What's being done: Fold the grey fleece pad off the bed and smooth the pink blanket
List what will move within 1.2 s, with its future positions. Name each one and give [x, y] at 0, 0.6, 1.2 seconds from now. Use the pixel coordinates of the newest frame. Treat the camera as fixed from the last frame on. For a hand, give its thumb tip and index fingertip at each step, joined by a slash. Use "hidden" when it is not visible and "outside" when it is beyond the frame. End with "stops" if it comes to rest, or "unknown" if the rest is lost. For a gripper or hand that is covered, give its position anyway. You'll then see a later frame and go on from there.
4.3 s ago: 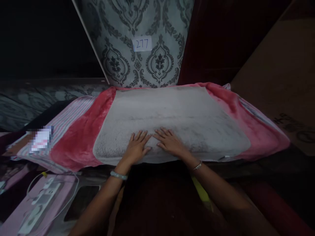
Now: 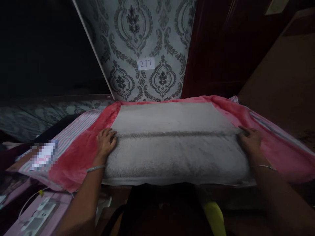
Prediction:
grey fleece pad: [172, 140] [166, 139] [166, 139]
right hand: [238, 133]/[238, 126] [231, 132]/[226, 131] [234, 132]/[230, 130]

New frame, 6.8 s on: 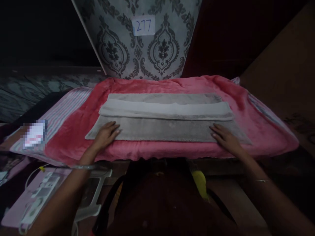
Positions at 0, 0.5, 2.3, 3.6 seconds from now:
grey fleece pad: [166, 118] [163, 112] [168, 121] [165, 120]
left hand: [119, 130]/[119, 126] [106, 123]/[109, 119] [116, 107]/[118, 104] [94, 140]/[103, 131]
right hand: [213, 133]/[210, 127] [224, 128]/[219, 124] [209, 114]/[208, 105] [238, 143]/[232, 136]

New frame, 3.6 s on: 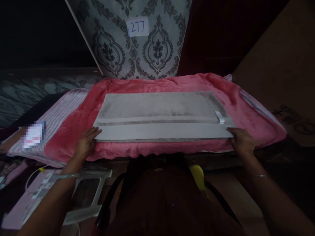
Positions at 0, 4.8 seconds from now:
left hand: [93, 139]/[101, 130] [97, 126]/[96, 130]

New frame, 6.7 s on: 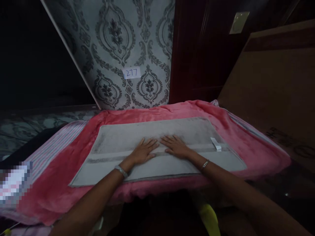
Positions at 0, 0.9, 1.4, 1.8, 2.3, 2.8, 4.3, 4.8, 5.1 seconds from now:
right hand: [164, 150]/[159, 141] [198, 121]/[197, 118] [158, 133]/[155, 128] [197, 121]/[196, 117] [184, 137]/[182, 130] [190, 135]/[190, 128] unknown

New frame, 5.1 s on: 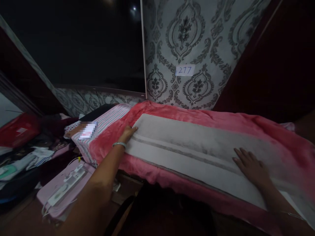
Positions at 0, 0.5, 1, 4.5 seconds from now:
grey fleece pad: [193, 151] [193, 151] [193, 151] [176, 142]
right hand: [235, 158]/[234, 150] [235, 158]/[233, 149] [233, 156]/[232, 148] [285, 169]/[284, 165]

